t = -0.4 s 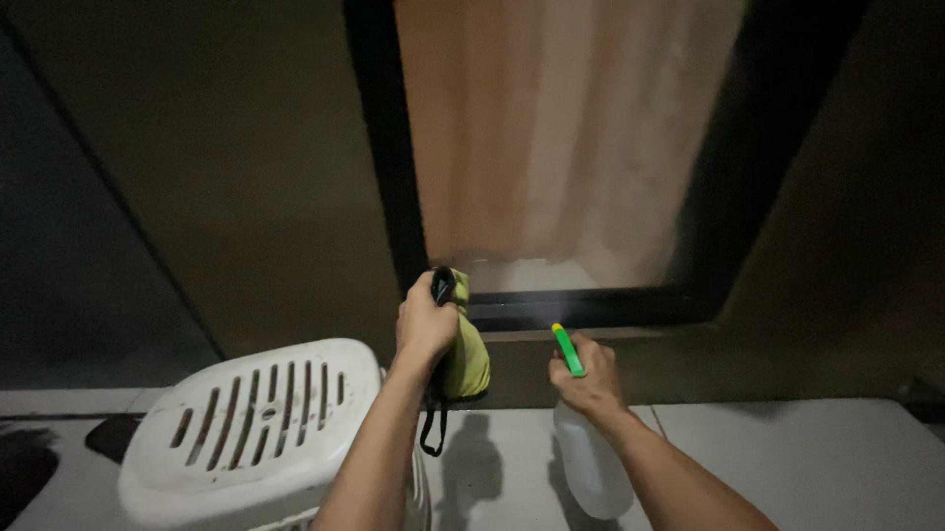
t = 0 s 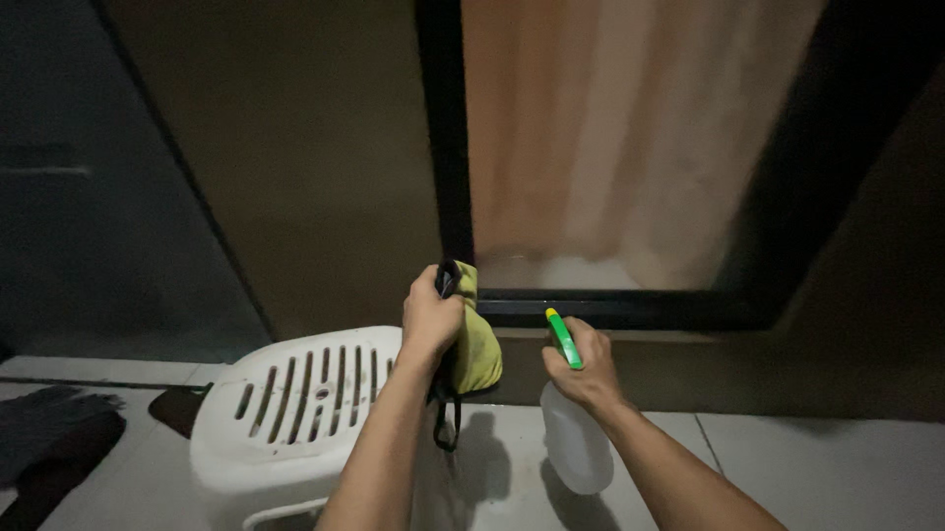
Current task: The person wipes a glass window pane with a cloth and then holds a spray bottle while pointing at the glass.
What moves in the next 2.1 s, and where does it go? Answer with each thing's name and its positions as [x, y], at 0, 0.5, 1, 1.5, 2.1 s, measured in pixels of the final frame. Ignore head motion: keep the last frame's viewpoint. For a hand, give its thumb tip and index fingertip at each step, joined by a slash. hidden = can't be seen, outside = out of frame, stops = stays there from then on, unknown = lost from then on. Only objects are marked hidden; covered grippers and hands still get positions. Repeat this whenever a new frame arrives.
yellow-green cloth with black trim: [471, 339] [379, 310] [283, 300] [243, 305] [254, 232]
white spray bottle with green trigger: [574, 413] [468, 341] [321, 301] [301, 312] [252, 340]
left hand: [453, 298]/[451, 270] [356, 273]/[353, 243] [248, 262]/[238, 230] [205, 269]/[200, 238] [224, 187]/[214, 151]
right hand: [551, 351]/[556, 341] [481, 274]/[479, 264] [354, 216]/[363, 204] [305, 253]/[330, 233] [370, 213]/[357, 207]

